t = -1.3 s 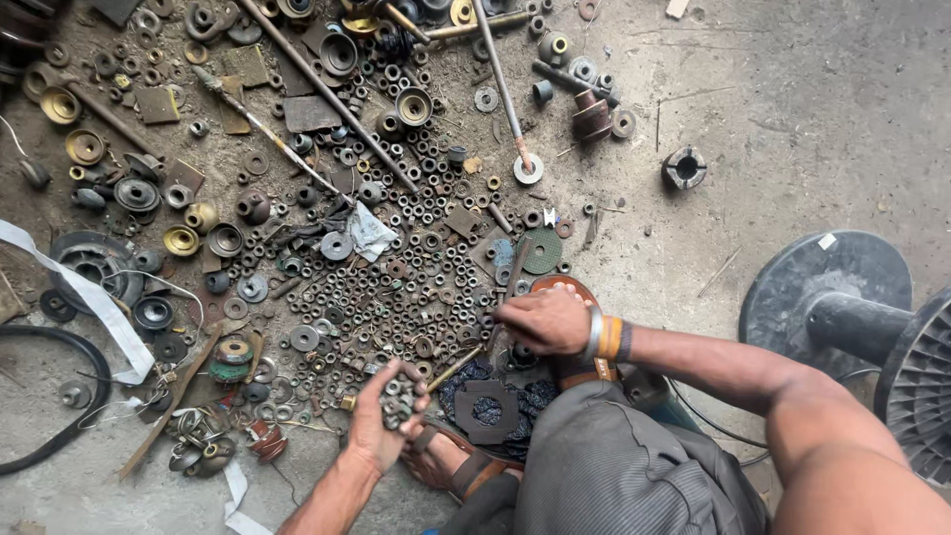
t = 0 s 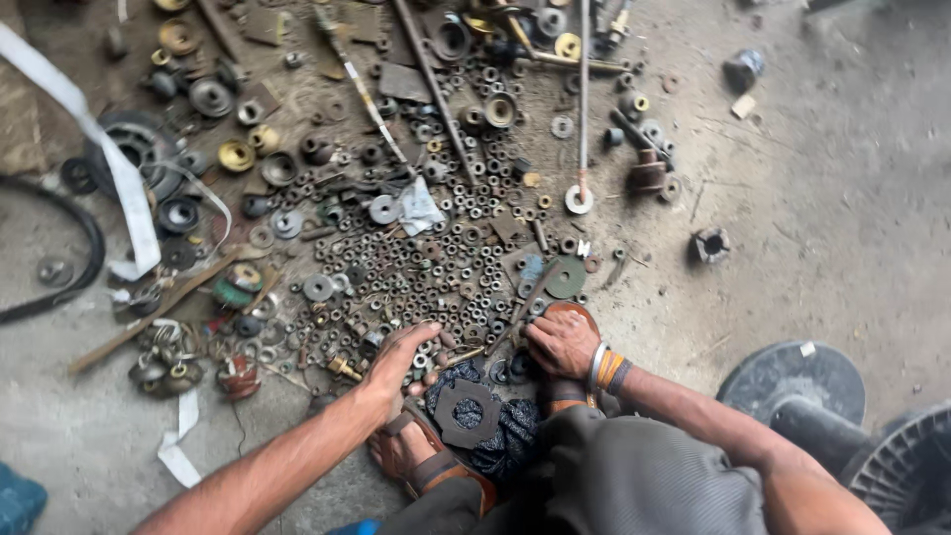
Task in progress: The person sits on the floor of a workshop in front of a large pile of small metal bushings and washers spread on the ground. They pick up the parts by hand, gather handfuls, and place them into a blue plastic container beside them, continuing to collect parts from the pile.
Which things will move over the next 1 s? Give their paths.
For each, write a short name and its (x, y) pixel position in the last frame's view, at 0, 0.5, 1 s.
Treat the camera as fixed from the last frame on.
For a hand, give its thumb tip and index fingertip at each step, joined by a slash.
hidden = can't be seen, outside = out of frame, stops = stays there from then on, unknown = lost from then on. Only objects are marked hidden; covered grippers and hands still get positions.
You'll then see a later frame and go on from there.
handful of small metal bushings: (426, 361) (451, 356) (507, 318)
left hand: (437, 329)/(448, 346) (467, 332)/(477, 344) (525, 296)/(537, 309)
right hand: (531, 352)/(532, 338) (532, 369)/(525, 349) (534, 380)/(527, 356)

